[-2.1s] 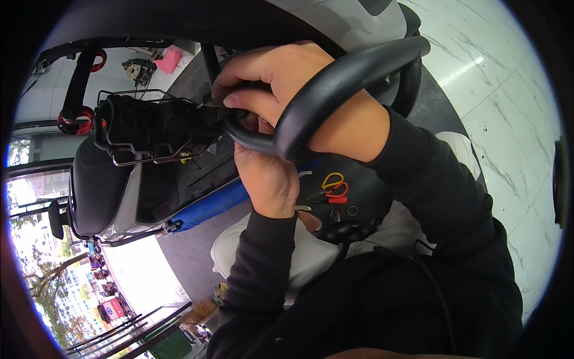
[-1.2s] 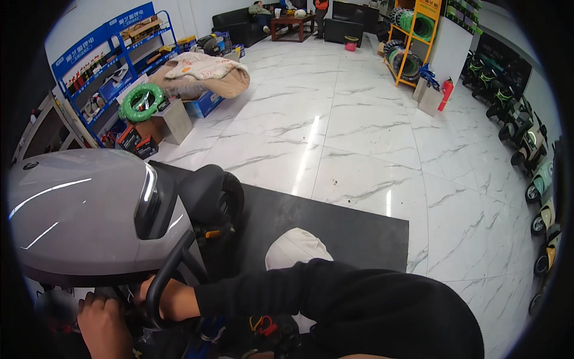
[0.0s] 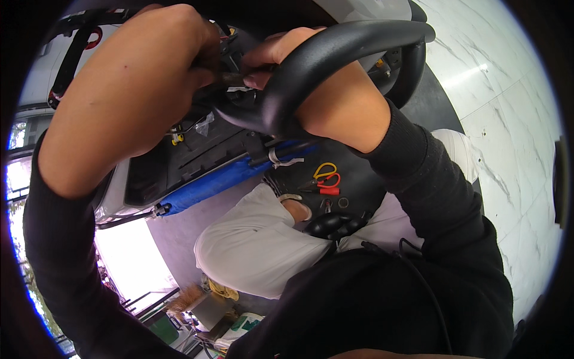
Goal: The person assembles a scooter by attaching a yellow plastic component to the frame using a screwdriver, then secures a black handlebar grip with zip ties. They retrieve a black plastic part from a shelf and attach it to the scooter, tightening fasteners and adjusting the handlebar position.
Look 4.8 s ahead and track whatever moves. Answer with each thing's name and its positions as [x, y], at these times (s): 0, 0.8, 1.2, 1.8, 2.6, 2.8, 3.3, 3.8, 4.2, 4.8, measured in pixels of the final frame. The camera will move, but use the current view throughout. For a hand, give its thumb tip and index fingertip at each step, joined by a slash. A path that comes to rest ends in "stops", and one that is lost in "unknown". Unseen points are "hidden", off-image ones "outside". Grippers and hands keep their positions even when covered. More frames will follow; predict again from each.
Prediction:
thin metal cutter blade: [231, 80] [229, 81] [228, 79] [343, 171] [345, 189] [345, 191] [345, 196] stops
left hand: [202, 75]/[203, 70] [199, 65]/[201, 51] [238, 132]/[196, 101] [235, 117]/[205, 97] [246, 125]/[209, 93] [258, 128]/[225, 90] [225, 111]/[241, 100] [220, 101]/[234, 78] [238, 94]/[252, 89] [230, 98]/[250, 87]
right hand: [251, 86]/[249, 72] [259, 83]/[251, 74] [270, 100]/[271, 93] [368, 175]/[369, 168] [357, 193]/[357, 189] [347, 195]/[348, 190] [307, 70]/[282, 66] [256, 58]/[252, 82] [269, 83]/[275, 100] [316, 74]/[307, 82]

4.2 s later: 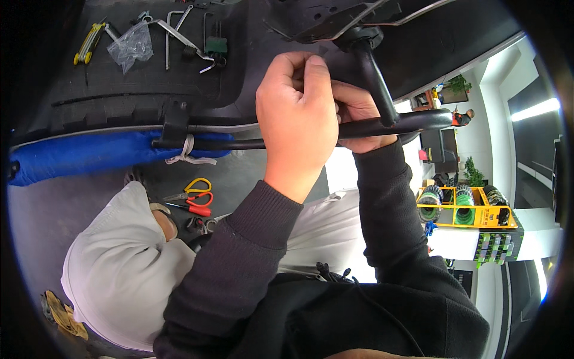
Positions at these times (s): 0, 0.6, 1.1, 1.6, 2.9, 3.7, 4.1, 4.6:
thin metal cutter blade: [244, 216] [244, 216] [244, 216] [244, 216] hidden [233, 221] [229, 222] [228, 221]
green hex key holder set: [215, 45] [215, 45] [215, 45] hidden hidden hidden hidden [183, 2]
left hand: [317, 60]/[321, 67] [321, 57]/[331, 67] [247, 158]/[257, 167] [185, 192]/[178, 193] [289, 9]/outside [195, 57]/[218, 51] [202, 63]/[220, 54] outside
right hand: [331, 76]/[327, 92] [361, 100]/[341, 97] [273, 192]/[272, 178] [275, 172]/[274, 175] [233, 224]/[234, 216] [233, 228]/[235, 218] [231, 230]/[234, 220] [212, 157]/[219, 127]

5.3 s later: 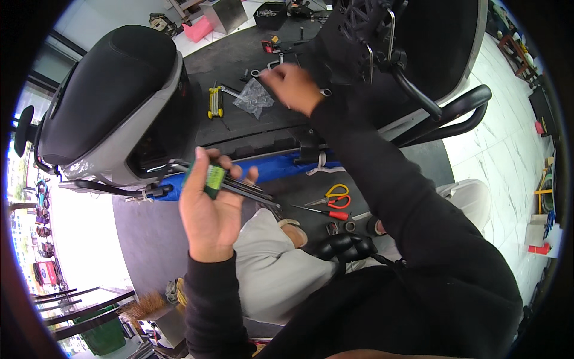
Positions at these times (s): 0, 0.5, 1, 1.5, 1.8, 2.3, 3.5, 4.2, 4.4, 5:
green hex key holder set: [210, 179] [222, 168] [217, 179] [225, 181] [244, 188] [209, 177] [204, 181] [217, 183] stops
long dark hex key: hidden hidden [240, 87] [225, 122] hidden hidden hidden hidden hidden hidden
thin hex key: [224, 124] [224, 124] [224, 124] [224, 124] [224, 124] hidden [236, 118] [220, 150] [210, 150] hidden
left hand: [196, 150]/[219, 150] [159, 155]/[238, 135] [152, 183]/[234, 143] [176, 170]/[247, 155] [196, 162]/[260, 161] [157, 160]/[223, 147] [144, 178]/[222, 150] [171, 161]/[234, 156] [179, 153]/[236, 156] [172, 151]/[218, 151]
right hand: [265, 79]/[275, 85] [300, 66]/[303, 65] [232, 118]/[218, 106] [241, 120]/[234, 96] [246, 182]/[223, 134] [229, 130]/[236, 123] [293, 94]/[285, 73] [243, 135]/[238, 120] [228, 133]/[225, 119] [233, 165]/[222, 152]

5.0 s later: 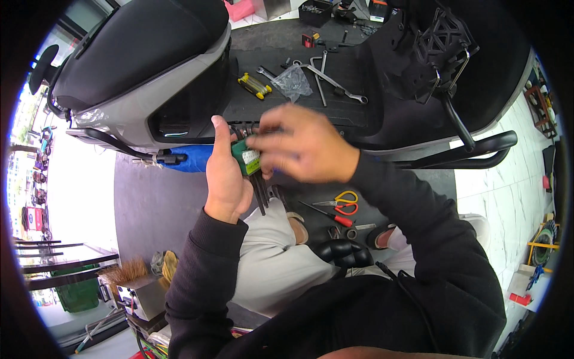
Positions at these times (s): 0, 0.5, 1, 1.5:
green hex key holder set: [248, 157] [256, 145] [252, 141] [245, 145]
small silver hex key: hidden hidden [277, 37] [286, 125]
small clear plastic bag: [292, 83] [291, 98] [307, 105] [307, 105]
left hand: [207, 117]/[256, 129] [225, 108]/[272, 128] [216, 107]/[270, 119] [204, 114]/[262, 121]
right hand: [268, 147]/[260, 131] [281, 84]/[284, 80] [288, 56]/[290, 48] [325, 118]/[321, 111]

